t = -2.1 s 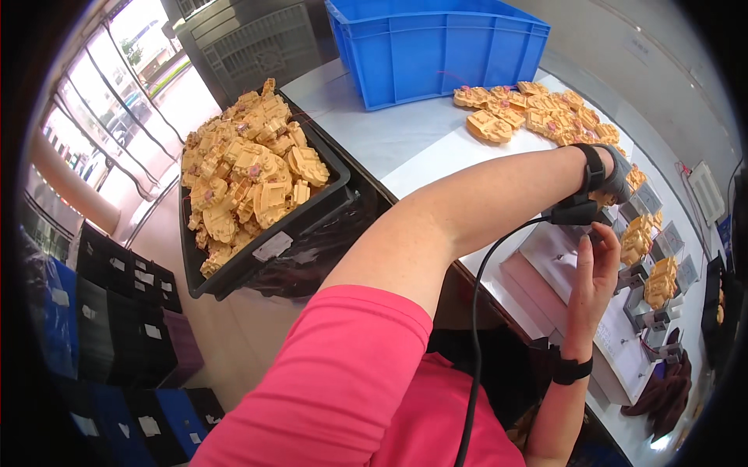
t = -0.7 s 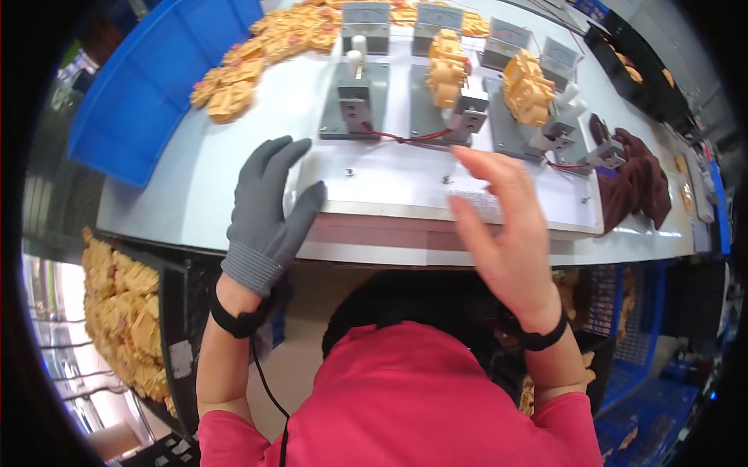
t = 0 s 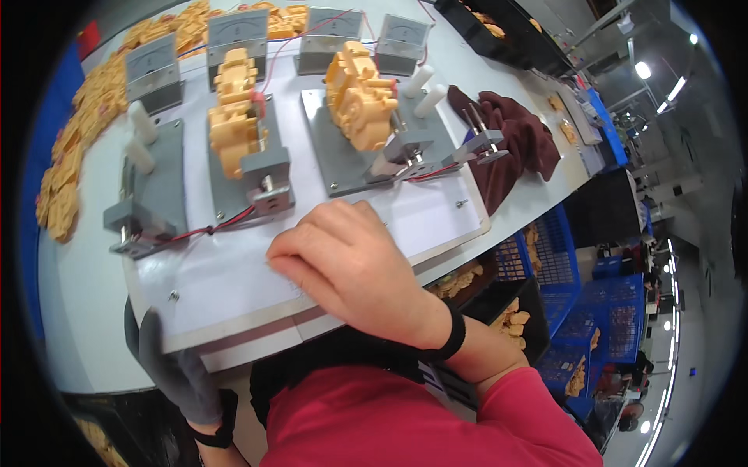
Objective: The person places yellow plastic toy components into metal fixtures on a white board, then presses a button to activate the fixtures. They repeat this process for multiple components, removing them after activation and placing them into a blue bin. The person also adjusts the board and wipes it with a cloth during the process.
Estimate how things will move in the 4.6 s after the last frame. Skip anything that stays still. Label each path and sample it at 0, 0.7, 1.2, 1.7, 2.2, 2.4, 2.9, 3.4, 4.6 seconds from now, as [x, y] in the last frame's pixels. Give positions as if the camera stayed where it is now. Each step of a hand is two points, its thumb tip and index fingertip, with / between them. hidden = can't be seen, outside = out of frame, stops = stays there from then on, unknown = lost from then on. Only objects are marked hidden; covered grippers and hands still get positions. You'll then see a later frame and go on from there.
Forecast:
left hand: [180, 349]/[145, 311] [183, 372]/[144, 335] [210, 383]/[159, 359] [239, 356]/[195, 328] [235, 352]/[185, 320] [229, 352]/[180, 320] [226, 346]/[175, 312] [220, 341]/[173, 308] [223, 342]/[174, 306]
right hand: [283, 264]/[284, 255] [289, 282]/[285, 264] [319, 306]/[304, 282] [328, 267]/[310, 258] [329, 268]/[313, 258] [324, 274]/[309, 258] [319, 267]/[309, 254] [313, 267]/[309, 250] [312, 257]/[310, 248]

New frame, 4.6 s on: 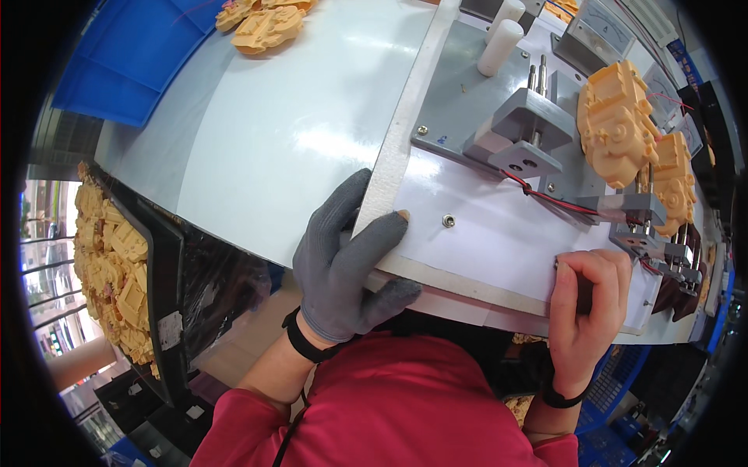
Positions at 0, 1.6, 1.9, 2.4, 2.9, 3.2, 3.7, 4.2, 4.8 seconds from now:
left hand: [429, 285]/[396, 214] [396, 267]/[371, 194] [397, 272]/[372, 196] [401, 274]/[374, 200] [416, 285]/[387, 210] [417, 288]/[390, 213] [420, 287]/[389, 214] [419, 284]/[389, 211] [385, 261]/[364, 190]

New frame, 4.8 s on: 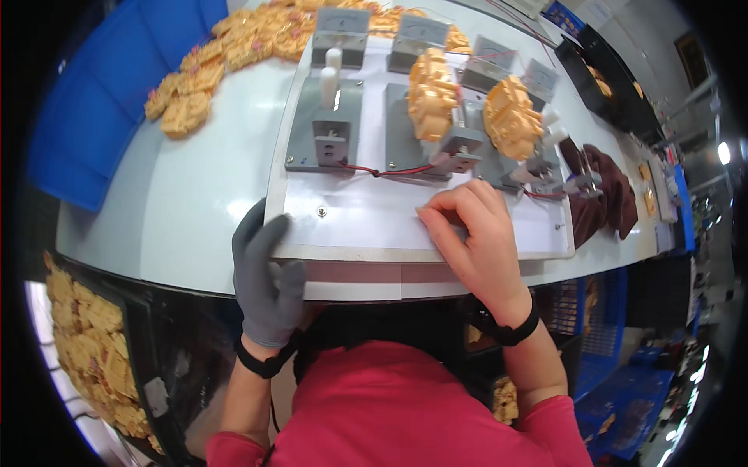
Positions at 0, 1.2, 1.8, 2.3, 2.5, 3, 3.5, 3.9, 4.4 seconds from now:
yellow plastic toy gearbox: [432, 96] [528, 268] [617, 327] hidden hidden hidden hidden hidden hidden
left hand: [296, 259]/[269, 214] [552, 287]/[562, 194] [346, 265]/[364, 222] [220, 241]/[211, 202] [222, 233]/[224, 198] [238, 235]/[248, 213] [245, 241]/[253, 206] [250, 234]/[256, 201] [252, 231]/[258, 198]
right hand: [426, 215]/[439, 210] [531, 320]/[531, 231] [620, 323]/[618, 322] [576, 258]/[573, 246] [528, 241]/[531, 221] [519, 243]/[520, 234] [526, 244]/[527, 229] [522, 238]/[523, 224] [519, 235]/[520, 224]

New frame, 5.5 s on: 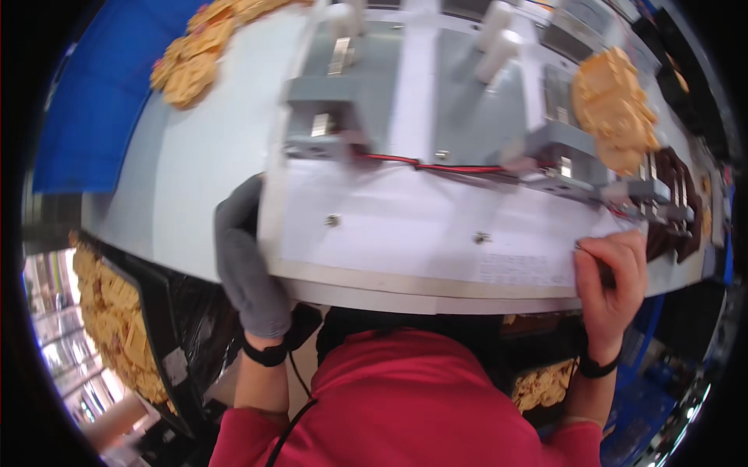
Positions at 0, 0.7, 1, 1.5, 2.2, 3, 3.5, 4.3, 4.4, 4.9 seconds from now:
yellow plastic toy gearbox: [614, 110] [614, 110] [614, 110] [614, 110] [590, 103] [606, 349] hidden hidden hidden hidden
yellow plastic toy gearbox: [191, 81] [191, 81] [191, 81] hidden hidden hidden [213, 63] [153, 190] [163, 191] [172, 187]
left hand: [231, 234]/[253, 183] [217, 231]/[241, 180] [222, 219]/[242, 169] [540, 165]/[635, 40] [566, 98]/[595, 108] [502, 123]/[514, 27] [225, 91]/[200, 61] [121, 191]/[172, 129] [127, 201]/[176, 135] [138, 199]/[169, 152]
right hand: [576, 253]/[586, 244] [568, 250]/[580, 244] [575, 242]/[582, 239] [614, 224]/[643, 195] [588, 249]/[634, 201] [595, 354]/[605, 338] [590, 363]/[589, 361] [409, 227]/[447, 86] [382, 201]/[420, 66] [379, 189]/[384, 83]

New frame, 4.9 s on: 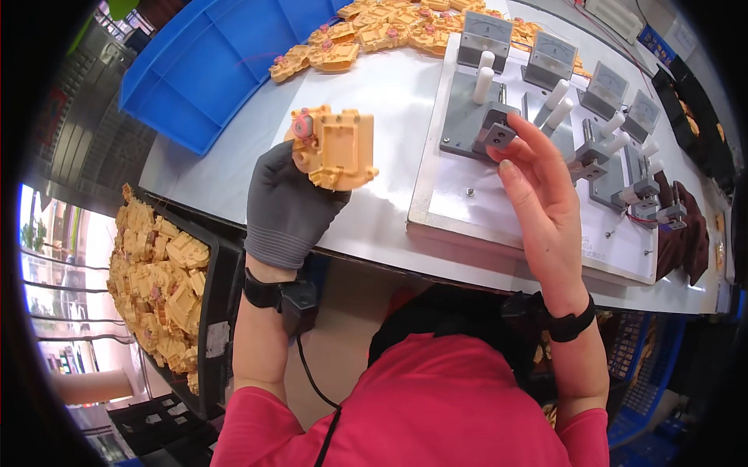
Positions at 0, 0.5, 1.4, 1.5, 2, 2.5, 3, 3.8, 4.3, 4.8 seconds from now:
yellow plastic toy gearbox: [333, 147] [336, 139] [332, 125] [335, 123] [451, 36] [486, 64] [489, 81] [491, 74] stops
yellow plastic toy gearbox: [334, 57] [334, 57] [334, 57] [334, 57] [334, 57] [334, 57] [334, 57] [339, 51] [329, 89] [407, 151]
left hand: [286, 149]/[323, 124] [296, 146]/[338, 130] [299, 139]/[352, 129] [300, 135]/[355, 126] [456, 25]/[431, 13] [499, 68]/[489, 28] [465, 79]/[470, 46] [359, 63]/[342, 41] [335, 100]/[337, 75] [364, 114]/[389, 72]
right hand: [507, 171]/[513, 117] [503, 177]/[506, 122] [499, 177]/[504, 122] [498, 177]/[501, 126] [495, 187]/[491, 147] [493, 191]/[487, 147] [497, 193]/[499, 166] [473, 202]/[481, 197] [473, 201]/[480, 192] [543, 209]/[571, 153]

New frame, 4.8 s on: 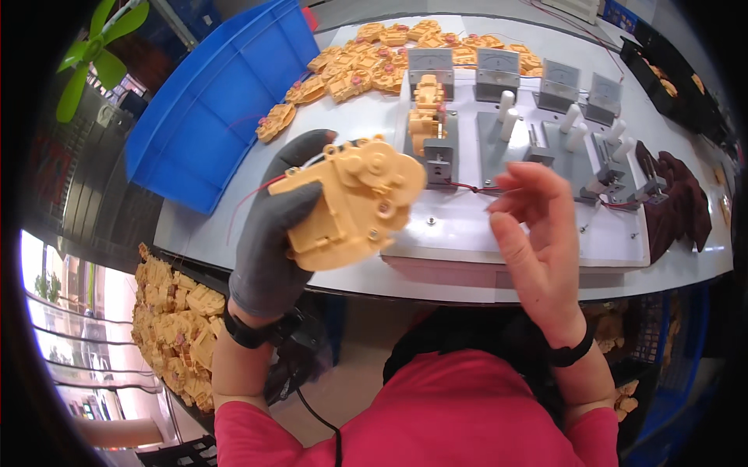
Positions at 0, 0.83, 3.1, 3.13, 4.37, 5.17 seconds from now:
yellow plastic toy gearbox: [348, 202] [425, 169] [510, 121] stops
yellow plastic toy gearbox: [306, 90] [306, 90] [306, 90] [306, 90] [306, 126] [513, 76]
left hand: [307, 183]/[335, 134] [375, 141]/[397, 107] [310, 114]/[295, 93] [311, 113]/[296, 88] [297, 126]/[315, 127] [438, 34]/[495, 78]
right hand: [488, 223]/[509, 164] [514, 234]/[528, 196] [534, 223]/[547, 189] [535, 227]/[549, 193] [637, 211]/[648, 186] [605, 195]/[607, 172]

